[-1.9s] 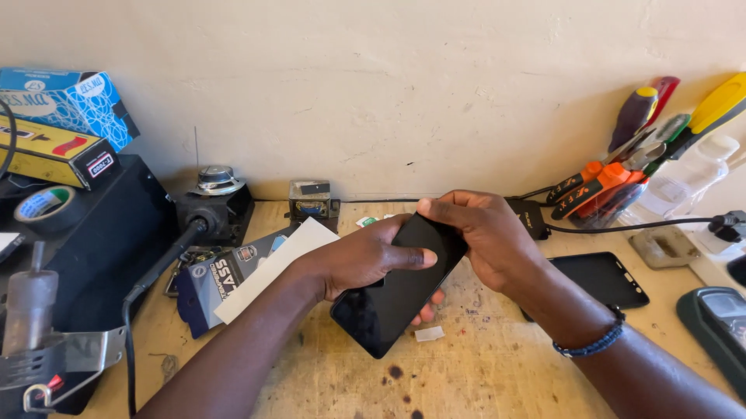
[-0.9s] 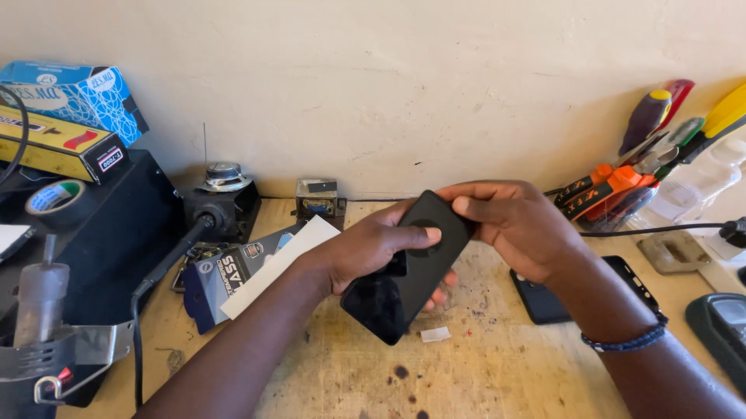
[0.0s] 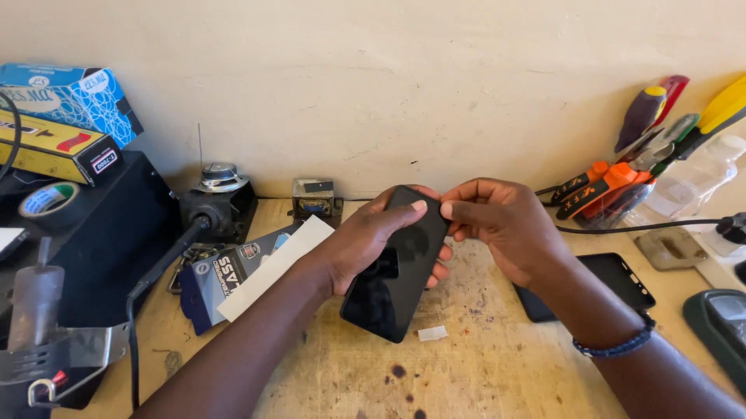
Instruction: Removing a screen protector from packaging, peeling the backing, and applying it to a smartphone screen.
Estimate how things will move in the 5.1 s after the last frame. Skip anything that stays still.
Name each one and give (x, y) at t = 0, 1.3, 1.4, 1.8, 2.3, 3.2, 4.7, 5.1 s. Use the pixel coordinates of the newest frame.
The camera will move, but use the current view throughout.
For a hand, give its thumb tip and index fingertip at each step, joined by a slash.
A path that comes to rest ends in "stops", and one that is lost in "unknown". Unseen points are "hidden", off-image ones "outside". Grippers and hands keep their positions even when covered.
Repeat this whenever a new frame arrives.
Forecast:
black smartphone: (397, 264) (398, 255) (398, 255) (400, 255) (405, 246) (403, 256) (395, 251) (392, 244)
left hand: (423, 204)/(441, 194) (430, 216)/(442, 181) (430, 216)/(441, 182) (435, 215)/(446, 187) (444, 206)/(439, 180) (443, 213)/(442, 188) (423, 199)/(432, 173) (426, 193)/(431, 190)
right hand: (445, 209)/(443, 202) (459, 207)/(458, 193) (455, 205)/(450, 191) (445, 208)/(444, 201) (415, 172)/(443, 189) (405, 179)/(427, 200) (449, 197)/(434, 185) (449, 192)/(445, 183)

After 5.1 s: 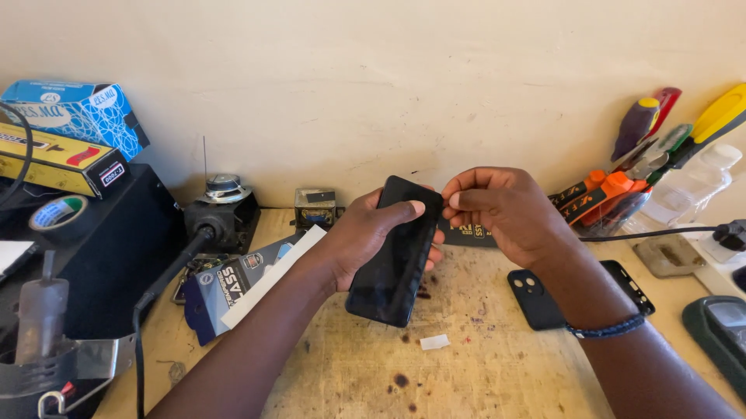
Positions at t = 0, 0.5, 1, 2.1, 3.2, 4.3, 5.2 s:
black smartphone: (395, 253) (393, 249) (393, 249) (395, 252) (399, 249) (401, 255) (393, 273)
left hand: (428, 204)/(434, 200) (416, 202)/(425, 193) (418, 201)/(426, 192) (425, 203)/(428, 205) (436, 195)/(434, 199) (440, 206)/(438, 205) (439, 227)/(439, 233)
right hand: (451, 201)/(447, 192) (448, 198)/(439, 194) (449, 197)/(440, 193) (434, 198)/(436, 189) (443, 181)/(435, 185) (421, 182)/(428, 193) (433, 216)/(420, 208)

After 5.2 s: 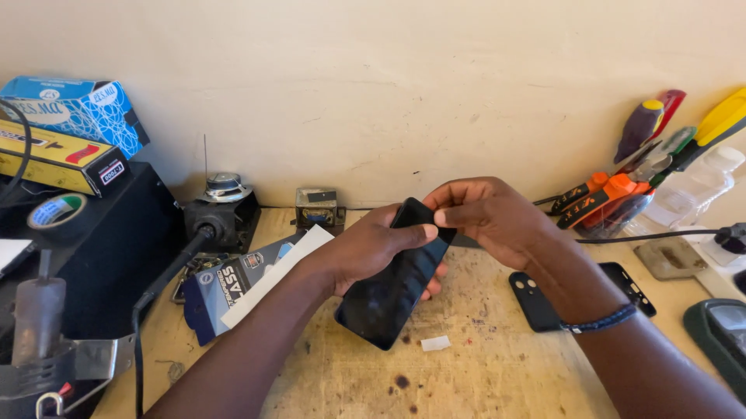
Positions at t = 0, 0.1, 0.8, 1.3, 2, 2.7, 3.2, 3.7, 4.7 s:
left hand: (442, 229)/(441, 235) (441, 235)/(441, 237) (444, 235)/(449, 230) (437, 230)/(444, 221) (436, 235)/(436, 222) (437, 240)/(440, 236) (437, 242)/(437, 239) (437, 240)/(437, 236) (427, 225)/(444, 254)
right hand: (435, 218)/(423, 209) (431, 221)/(421, 212) (412, 198)/(428, 213) (427, 213)/(424, 202) (423, 215)/(417, 206) (432, 218)/(424, 214) (430, 217)/(424, 214) stops

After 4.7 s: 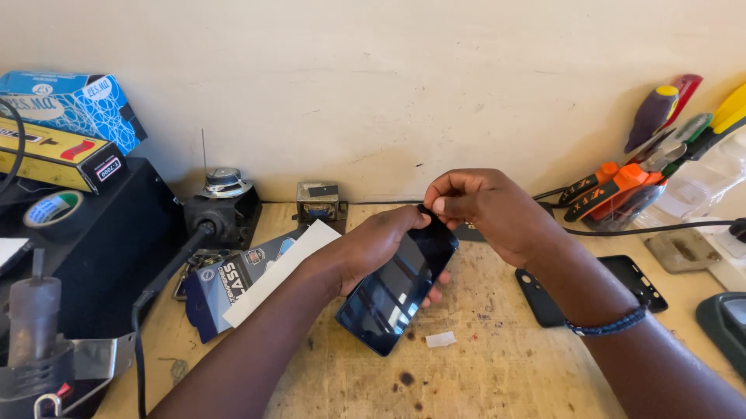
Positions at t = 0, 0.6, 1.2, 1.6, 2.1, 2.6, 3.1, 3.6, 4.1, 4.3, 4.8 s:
black smartphone: (397, 282) (404, 279) (405, 278) (406, 271) (405, 267) (402, 256) (402, 255) (403, 271) (402, 277) (372, 242) (376, 261)
small white folded wipe: (439, 339) (439, 339) (439, 339) (439, 339) (439, 339) (439, 339) (439, 339) (439, 339) (439, 339) (439, 339) (434, 284)
left hand: (431, 220)/(448, 250) (439, 199)/(453, 233) (435, 188)/(455, 223) (426, 182)/(449, 219) (419, 184)/(453, 214) (411, 173)/(444, 184) (419, 184)/(430, 175) (451, 236)/(447, 217) (454, 242)/(455, 234) (417, 206)/(420, 207) (402, 215)/(407, 211)
right hand: (434, 206)/(427, 205) (441, 199)/(432, 195) (437, 203)/(422, 190) (426, 204)/(416, 199) (433, 197)/(426, 187) (453, 195)/(448, 190) (429, 202)/(437, 190) (407, 200)/(406, 199) (415, 190)/(419, 200) (455, 241)/(440, 234) (462, 251)/(457, 251)

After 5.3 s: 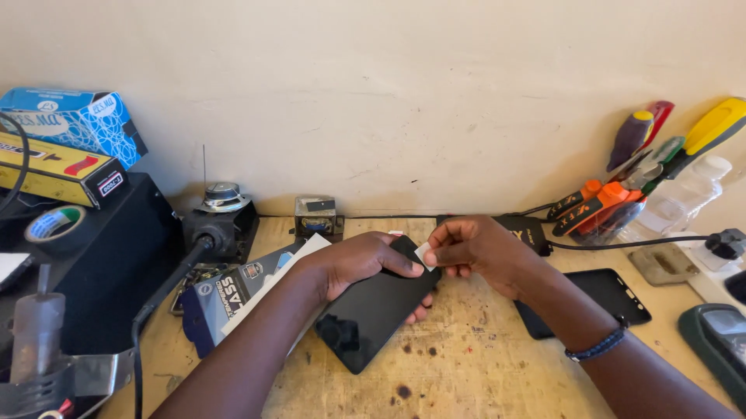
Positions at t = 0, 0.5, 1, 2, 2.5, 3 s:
black smartphone: (378, 304) (376, 309) (374, 306) (375, 307) (377, 308) (371, 243)
small white folded wipe: (425, 255) (411, 252) (416, 254) (411, 246) (403, 236) (422, 263)
left hand: (406, 267)/(409, 259) (415, 279)/(416, 270) (411, 276)/(415, 261) (423, 279)/(426, 263) (427, 285)/(426, 270) (390, 195)/(387, 186)
right hand: (429, 262)/(428, 253) (417, 257)/(421, 258) (420, 259)/(424, 261) (411, 246)/(424, 259) (408, 241)/(422, 256) (426, 266)/(427, 254)

